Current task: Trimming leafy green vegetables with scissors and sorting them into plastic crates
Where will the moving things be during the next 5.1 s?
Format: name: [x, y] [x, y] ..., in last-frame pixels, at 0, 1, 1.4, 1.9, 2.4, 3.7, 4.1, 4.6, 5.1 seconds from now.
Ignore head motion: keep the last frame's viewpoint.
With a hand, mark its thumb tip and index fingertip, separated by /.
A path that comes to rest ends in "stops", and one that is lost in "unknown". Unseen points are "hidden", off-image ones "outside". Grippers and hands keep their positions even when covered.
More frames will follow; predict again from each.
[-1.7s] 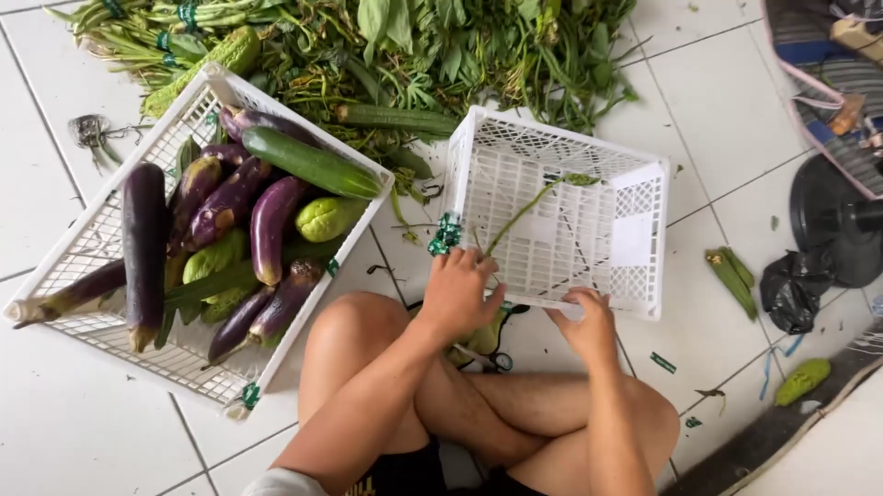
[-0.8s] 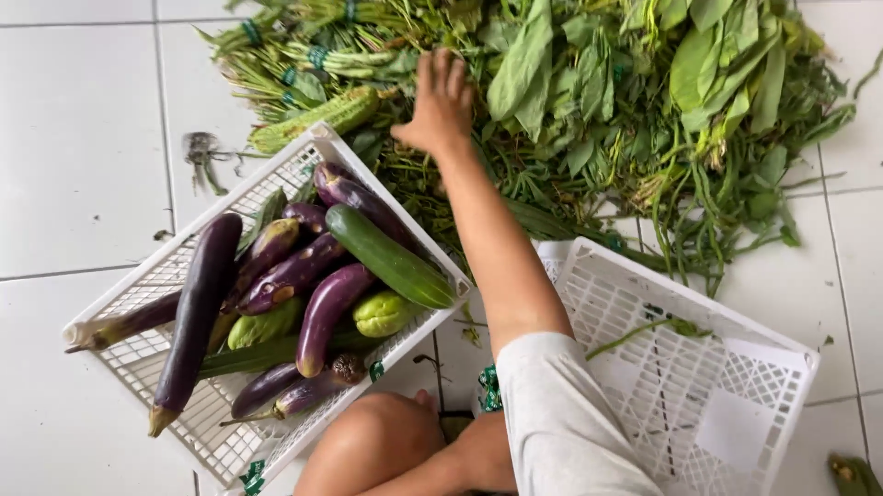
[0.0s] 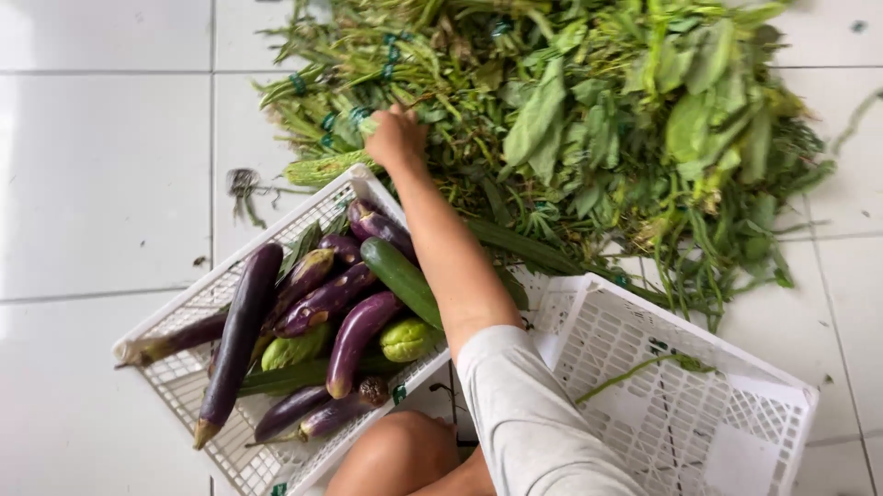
teal-handled scissors: outside outside outside outside [652, 481] outside outside outside [708, 484]
short bundle of thick green stems: hidden [553, 345] [256, 387] [339, 375] [360, 329] [259, 294] [351, 269] [524, 287] [597, 303]
green printed tie band: hidden outside outside outside [375, 446] outside outside outside [700, 416]
right hand: [371, 136]/[377, 114] outside outside outside [638, 464]/[652, 468] outside outside outside [714, 489]/[706, 447]

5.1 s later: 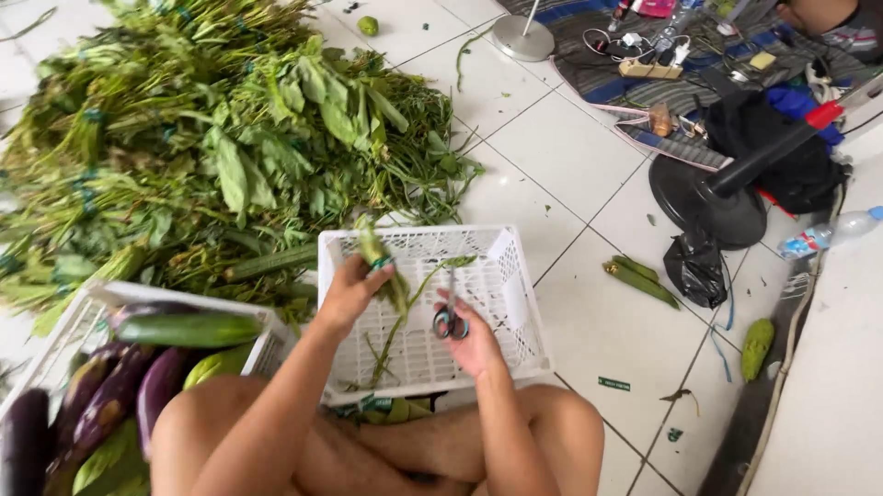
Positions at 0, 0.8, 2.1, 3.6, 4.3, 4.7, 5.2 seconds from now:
teal-handled scissors: [450, 310] [440, 355] [447, 350] [573, 364] [638, 385] stops
short bundle of thick green stems: [381, 265] [395, 259] [421, 278] [414, 297] [428, 304] [438, 312] [440, 321]
green printed tie band: [381, 263] [395, 259] [422, 281] [398, 281] [415, 294] [427, 311] [498, 315]
left hand: [396, 269]/[384, 253] [394, 291]/[396, 243] [417, 305]/[421, 261] [425, 317]/[422, 299] [439, 338]/[435, 310] [452, 351]/[436, 313] [443, 341]/[446, 330]
right hand: [455, 311]/[442, 291] [445, 366]/[418, 330] [456, 374]/[430, 341] [562, 355]/[600, 356] [518, 312]/[525, 309] [463, 318]/[457, 329] [495, 306]/[490, 314]

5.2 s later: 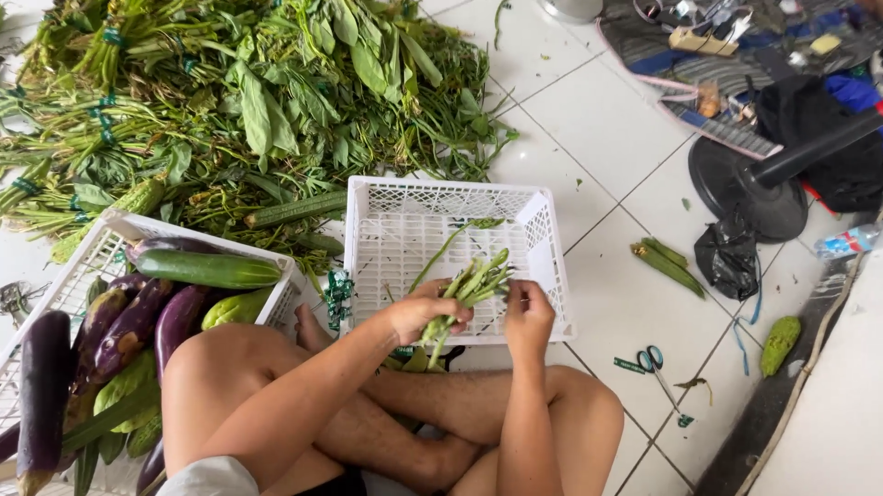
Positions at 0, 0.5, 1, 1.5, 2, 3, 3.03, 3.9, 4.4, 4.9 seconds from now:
short bundle of thick green stems: [462, 292] [419, 275] [418, 302] [424, 292] [428, 284] [400, 302] [398, 303] [386, 280] [406, 293] [427, 305]
green printed tie band: [518, 291] [567, 298] [594, 316] [657, 304] outside [660, 265] [650, 268] hidden hidden hidden
small white plastic crate: [455, 259] [455, 259] [455, 259] [455, 259] [455, 259] [455, 259] [455, 259] [450, 247] [479, 264] [479, 264]
left hand: [465, 313]/[467, 302] [403, 284]/[413, 252] [421, 320]/[414, 287] [410, 322]/[402, 294] [416, 318]/[401, 306] [402, 322]/[380, 288] [400, 322]/[380, 285] [403, 326]/[391, 294] [378, 306]/[352, 324] [283, 288]/[268, 257]
right hand: [517, 282]/[511, 289] [594, 305]/[587, 298] [598, 320]/[597, 314] [676, 307]/[676, 291] outside [595, 299]/[598, 277] [628, 283]/[622, 265] [538, 249]/[565, 267] [302, 230]/[323, 212] [319, 230]/[328, 201]

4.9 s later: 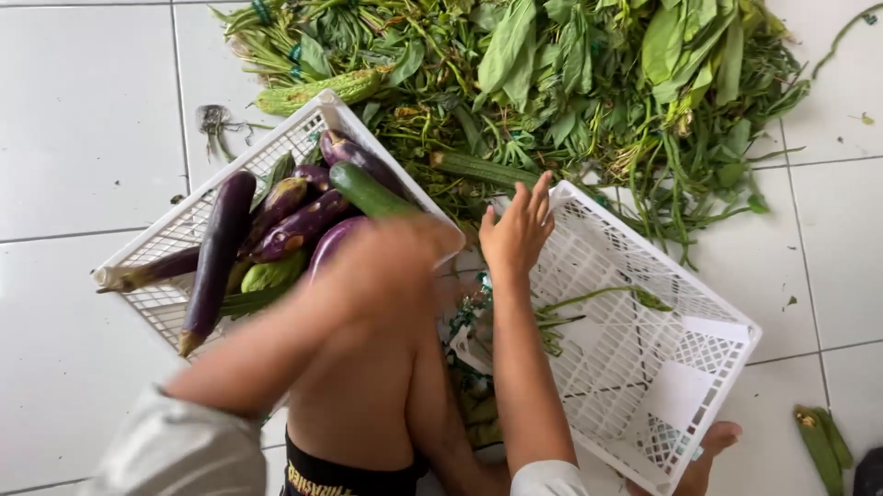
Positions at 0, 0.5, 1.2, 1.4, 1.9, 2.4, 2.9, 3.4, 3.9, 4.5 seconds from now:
bundle of long curved green stems: hidden outside outside [372, 5] [381, 0] outside [444, 84] [515, 151] [619, 249] [667, 334]
left hand: [445, 288]/[444, 240] [376, 45]/outside [380, 38]/outside [367, 29]/outside [376, 50]/outside [363, 23]/[352, 23] [449, 110]/[440, 118] [539, 132]/[519, 160] [621, 272]/[616, 264] [670, 351]/[664, 338]
right hand: [493, 215]/[520, 191] [502, 223]/[515, 215] [497, 225]/[509, 223] [494, 229]/[507, 228] [489, 225]/[505, 227] [475, 228]/[497, 228] [480, 235]/[492, 237] [655, 439]/[656, 427] outside outside

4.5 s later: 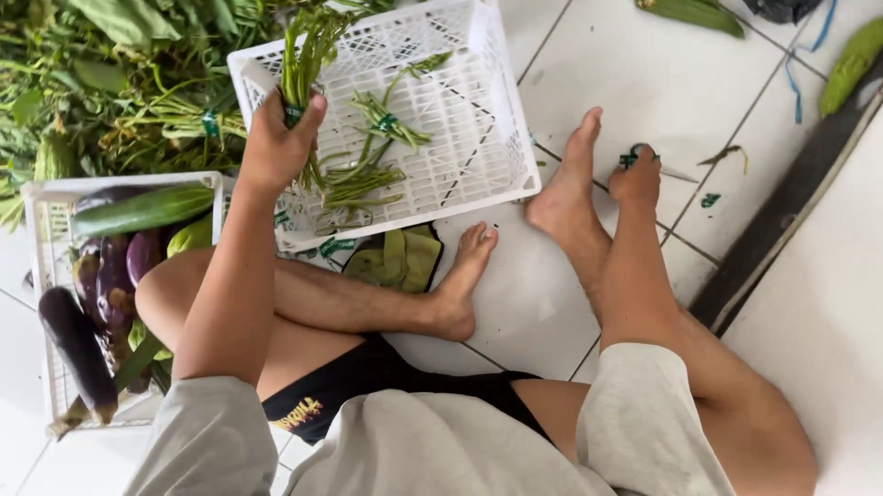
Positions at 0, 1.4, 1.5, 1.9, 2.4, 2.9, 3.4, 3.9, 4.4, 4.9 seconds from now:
teal-handled scissors: [654, 167] [658, 87] outside outside [321, 198] [302, 163] [269, 167] [253, 162] [267, 156] [267, 157]
bundle of long curved green stems: [299, 96] [228, 131] [221, 120] [184, 134] [179, 136] [172, 76] [136, 78] [141, 71] [156, 66] [163, 59]
left hand: [319, 105]/[317, 100] [216, 158]/[221, 111] [197, 148]/[212, 97] [181, 154]/[175, 109] [215, 159]/[200, 152] [213, 115]/[187, 69] [164, 99]/[151, 70] [165, 95]/[148, 50] [186, 94]/[167, 48] [209, 89]/[193, 81]
right hand: [622, 149]/[643, 142] [518, 127]/[498, 152] [516, 124]/[496, 148] [515, 20]/outside [357, 218]/[328, 194] [350, 208]/[324, 146] [310, 209]/[303, 153] [297, 211]/[299, 155] [307, 200]/[312, 149] [306, 195]/[316, 158]

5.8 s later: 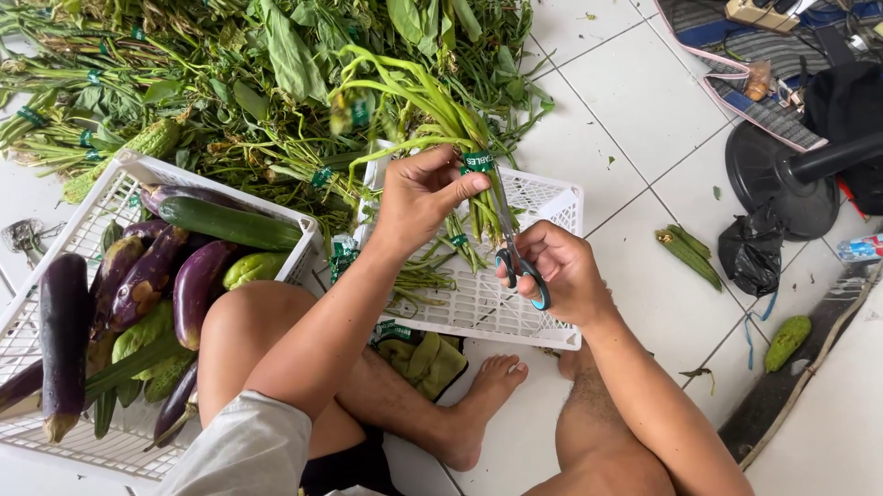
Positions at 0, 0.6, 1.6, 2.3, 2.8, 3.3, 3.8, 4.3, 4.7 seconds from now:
teal-handled scissors: [509, 244] [509, 236] [520, 235] [522, 232] [538, 232] [530, 237] [569, 219] [568, 218] [553, 221]
bundle of long curved green stems: [470, 147] [470, 147] [480, 147] [487, 132] [493, 151] [489, 152] [452, 131] [542, 197] [523, 192]
left hand: [486, 183]/[462, 184] [492, 187]/[467, 188] [499, 199]/[485, 195] [486, 199]/[487, 137] [466, 195]/[491, 151] [465, 197]/[491, 146] [454, 159]/[469, 142] [512, 205]/[520, 230] [500, 191]/[500, 225]
right hand: [520, 289]/[512, 253] [513, 275]/[522, 239] [508, 265]/[546, 241] [510, 262]/[519, 238] [570, 235]/[545, 246] [527, 238]/[534, 245] [550, 219]/[558, 223] [519, 219]/[553, 226] [517, 220]/[538, 215]

